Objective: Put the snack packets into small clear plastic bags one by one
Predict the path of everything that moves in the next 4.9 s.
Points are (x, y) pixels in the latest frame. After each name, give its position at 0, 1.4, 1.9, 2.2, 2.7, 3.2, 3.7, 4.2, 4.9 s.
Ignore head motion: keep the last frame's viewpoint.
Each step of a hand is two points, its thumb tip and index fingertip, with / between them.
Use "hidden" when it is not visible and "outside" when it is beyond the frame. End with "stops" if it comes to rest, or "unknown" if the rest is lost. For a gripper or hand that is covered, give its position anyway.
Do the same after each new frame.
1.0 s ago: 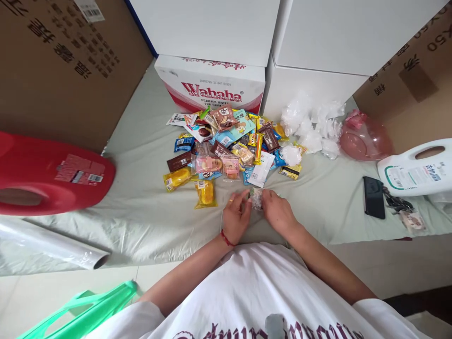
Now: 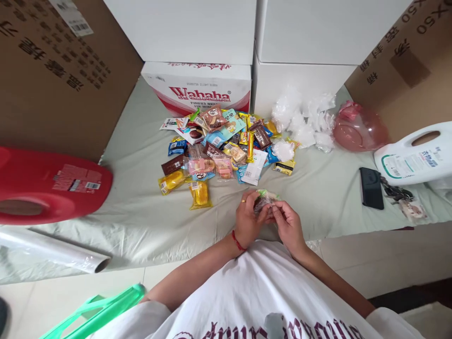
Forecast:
green-edged cracker packet in clear plastic: (266, 200) (384, 150) (354, 115) (340, 101) stops
translucent pink plastic container: (359, 129) (359, 129) (359, 129) (359, 129) (349, 102) stops
small clear plastic bag: (283, 150) (283, 150) (283, 150) (283, 150) (283, 150) (281, 151) (289, 152) (279, 177) (282, 181)
small clear plastic bag: hidden hidden hidden hidden hidden hidden hidden (271, 175) (259, 179)
left hand: (266, 204)/(262, 194) (208, 238)/(213, 222) (210, 237)/(212, 220) (210, 238)/(212, 220) (209, 236)/(214, 220) (208, 233)/(213, 232) (246, 212)/(250, 215) (273, 176)/(266, 183) (264, 178)/(256, 182)
right hand: (273, 207)/(270, 208) (371, 158)/(380, 157) unknown

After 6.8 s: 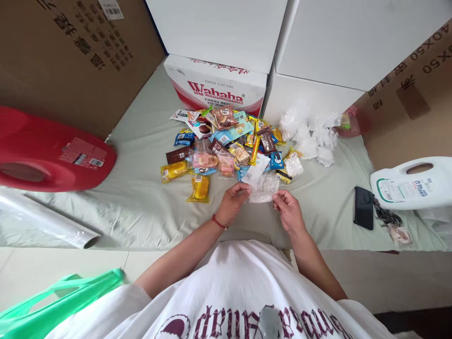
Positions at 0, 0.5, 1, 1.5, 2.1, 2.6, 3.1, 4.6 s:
small clear plastic bag: (263, 189) (258, 193) (253, 200) (254, 204) (248, 200) (252, 194) (254, 200) (248, 200)
left hand: (253, 190)/(250, 191) (243, 193)/(240, 193) (230, 185)/(234, 191) (258, 189)/(254, 194) (241, 180)/(238, 184) (240, 181)/(242, 178) (241, 198)/(239, 199) (220, 199)/(218, 196)
right hand: (272, 195)/(274, 197) (279, 184)/(280, 180) (268, 187)/(267, 190) (276, 180)/(274, 180) (267, 194)/(266, 195) (248, 204)/(248, 205) (265, 197)/(267, 196) (234, 186)/(233, 187)

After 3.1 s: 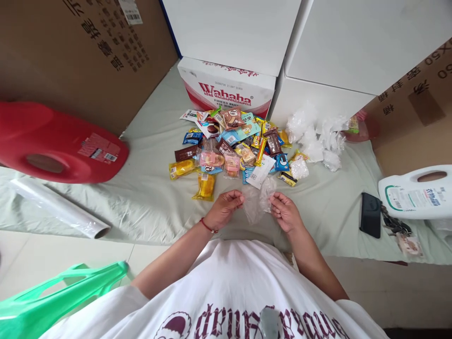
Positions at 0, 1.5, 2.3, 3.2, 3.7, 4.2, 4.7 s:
small clear plastic bag: (258, 200) (253, 200) (247, 199) (247, 204) (246, 206) (270, 199) (249, 207)
left hand: (246, 197)/(244, 198) (225, 197)/(223, 194) (229, 185)/(225, 188) (234, 189)/(233, 197) (230, 188)/(232, 195) (240, 196)/(239, 203) (213, 200)/(211, 206)
right hand: (270, 198)/(272, 197) (239, 186)/(238, 186) (239, 196)/(236, 198) (240, 200)/(236, 202) (244, 201)/(238, 203) (238, 205)/(242, 204) (279, 226)/(279, 228)

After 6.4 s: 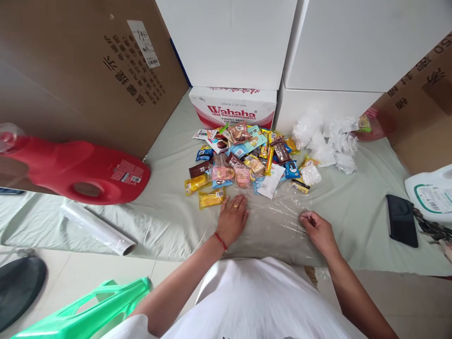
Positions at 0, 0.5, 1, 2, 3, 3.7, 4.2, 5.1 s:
small clear plastic bag: (274, 217) (269, 226) stops
pink snacks in clear packaging: (231, 175) (231, 175) (231, 175) (221, 177) (277, 209) (271, 216) (276, 214) (266, 214)
right hand: (300, 217)/(300, 220) (270, 167)/(267, 163) (252, 161)/(252, 157) (231, 175)/(221, 164) (280, 215)/(279, 206) (268, 222)/(272, 210) (280, 222)/(279, 214) (270, 217)/(260, 208)

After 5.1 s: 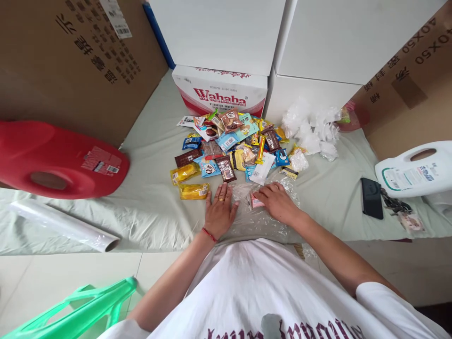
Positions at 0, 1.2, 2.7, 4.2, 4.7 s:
small clear plastic bag: (258, 209) (259, 200) (266, 194) (267, 194) (274, 191)
pink snacks in clear packaging: (258, 200) (264, 197) (264, 194) (259, 192) (264, 191)
left hand: (237, 202)/(233, 185) (230, 202)/(231, 202) (258, 205)/(267, 198) (242, 193)/(238, 199) (256, 192)/(258, 190)
right hand: (263, 202)/(252, 195) (291, 195)/(286, 199) (250, 175)/(248, 177) (258, 211)/(248, 199) (292, 182)/(284, 181)

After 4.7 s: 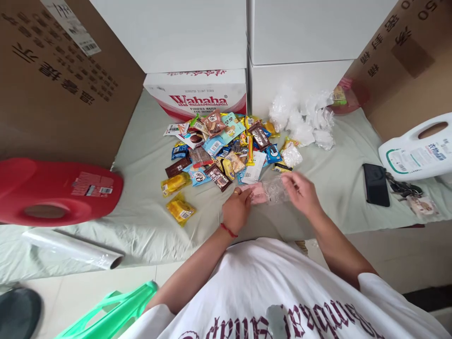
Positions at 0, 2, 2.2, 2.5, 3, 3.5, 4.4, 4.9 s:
small clear plastic bag: (266, 192) (359, 140) (352, 127) (351, 124) (350, 116) stops
small clear plastic bag: (292, 155) (292, 155) (292, 155) (292, 155) (292, 155) (292, 155) (269, 196) (259, 196)
pink snacks in clear packaging: (256, 193) (359, 139) (352, 127) (351, 124) (350, 116) stops
yellow cake packet: (180, 209) (180, 209) (180, 209) (180, 209) (196, 202) (185, 193) (184, 197) (184, 197)
left hand: (249, 195)/(252, 192) (203, 230)/(205, 226) (208, 233)/(209, 228) (207, 234)/(211, 230) (192, 208)/(189, 198) (186, 209)/(179, 203) (266, 198)/(263, 204) (242, 198)/(239, 201)
right hand: (281, 182)/(275, 180) (359, 139)/(363, 138) (373, 108)/(366, 109) unknown

